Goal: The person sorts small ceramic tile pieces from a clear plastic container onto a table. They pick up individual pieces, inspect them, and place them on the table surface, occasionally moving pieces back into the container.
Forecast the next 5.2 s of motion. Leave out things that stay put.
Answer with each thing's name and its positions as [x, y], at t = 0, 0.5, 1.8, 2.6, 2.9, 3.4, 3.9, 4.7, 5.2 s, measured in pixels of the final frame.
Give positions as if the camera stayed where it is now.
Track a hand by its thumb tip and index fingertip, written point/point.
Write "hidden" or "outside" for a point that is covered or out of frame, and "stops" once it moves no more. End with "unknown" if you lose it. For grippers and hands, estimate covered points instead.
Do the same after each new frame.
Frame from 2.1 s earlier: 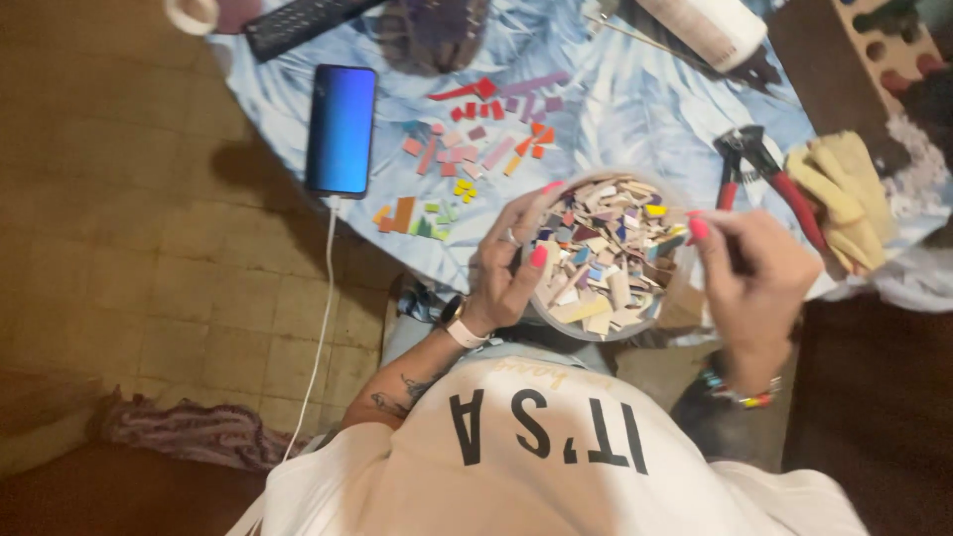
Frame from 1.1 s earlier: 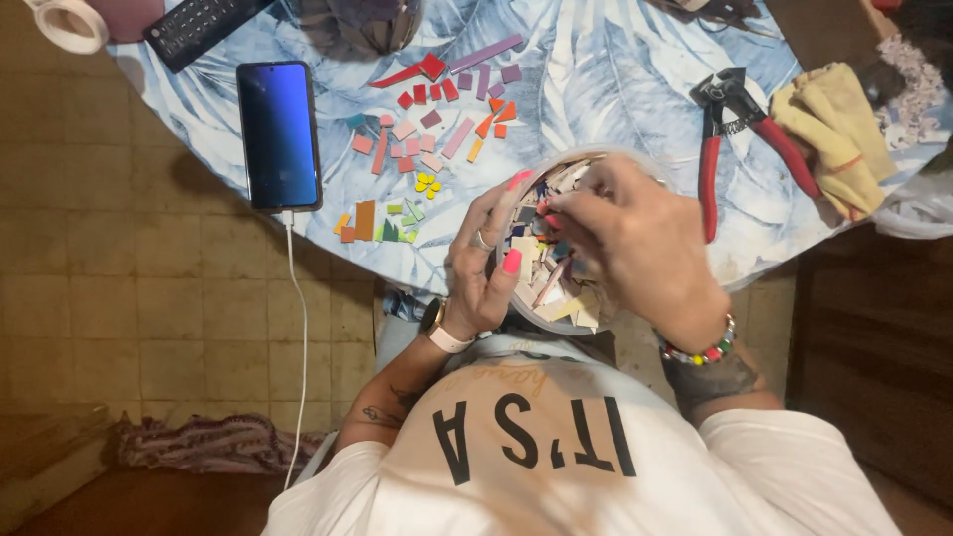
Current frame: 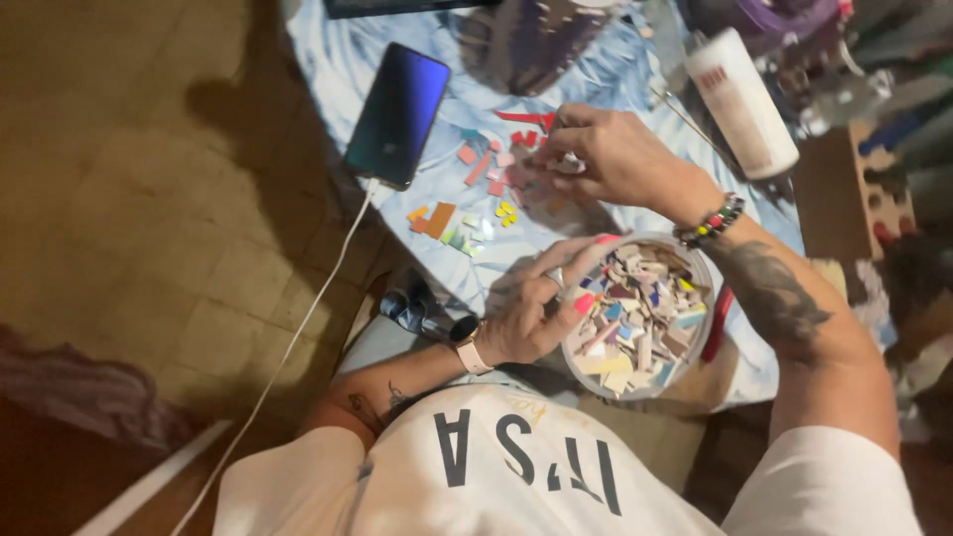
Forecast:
clear plastic container of tile pieces: [640, 317] [620, 317] [667, 304] [660, 300] [662, 300] [660, 301] [658, 297] [656, 298] [667, 296]
left hand: [586, 298]/[609, 241] [570, 303]/[593, 241] [600, 299]/[630, 237] [602, 292]/[625, 237] [605, 293]/[627, 239] [603, 295]/[625, 240] [601, 292]/[626, 238] [603, 291]/[620, 223] [604, 283]/[620, 227]
right hand: [556, 180]/[539, 159] [506, 165]/[503, 149] [676, 290]/[670, 281] [661, 302]/[670, 261] [639, 295]/[647, 262] [663, 295]/[666, 263] [649, 301]/[639, 256] [646, 274]/[641, 256] [674, 268]/[706, 270]

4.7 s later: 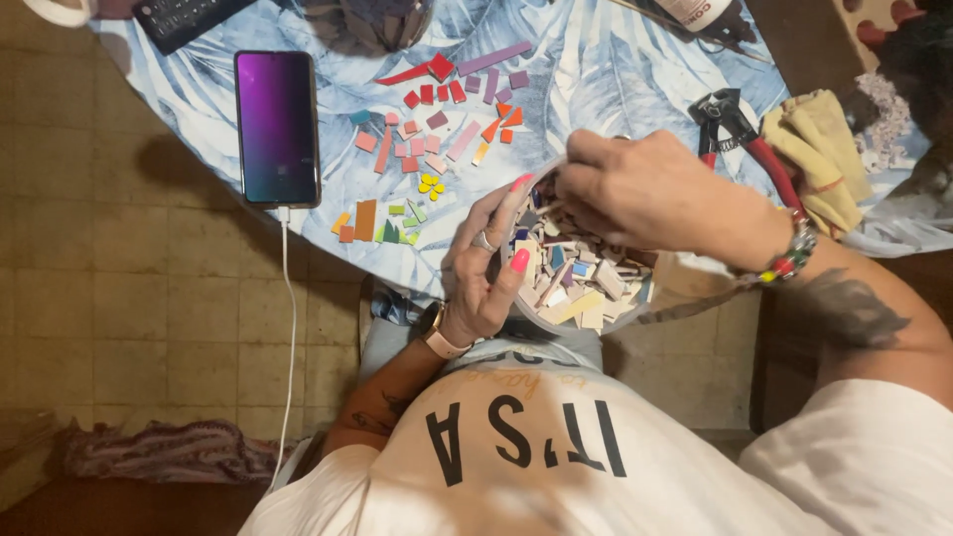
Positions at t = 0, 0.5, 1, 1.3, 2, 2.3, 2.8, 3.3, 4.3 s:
clear plastic container of tile pieces: [582, 247] [596, 240] [573, 251] [561, 264] [571, 243] [571, 244] [564, 243] [567, 246] [580, 253]
small blue tile piece: hidden hidden hidden hidden [601, 211] [597, 209] [574, 232] hidden hidden
left hand: [524, 260]/[519, 179] [524, 251]/[523, 183] [511, 261]/[514, 196] [507, 271]/[513, 198] [509, 255]/[511, 188] [511, 255]/[514, 189] [507, 255]/[508, 190] [510, 254]/[508, 190] [518, 239]/[524, 178]
right hand: [586, 210]/[576, 192] [607, 198]/[641, 188] [622, 213]/[637, 202] [627, 219]/[612, 202] [635, 206]/[617, 190] [615, 220]/[608, 198] [590, 242]/[582, 225] [614, 236]/[571, 238] [573, 250]/[575, 241]

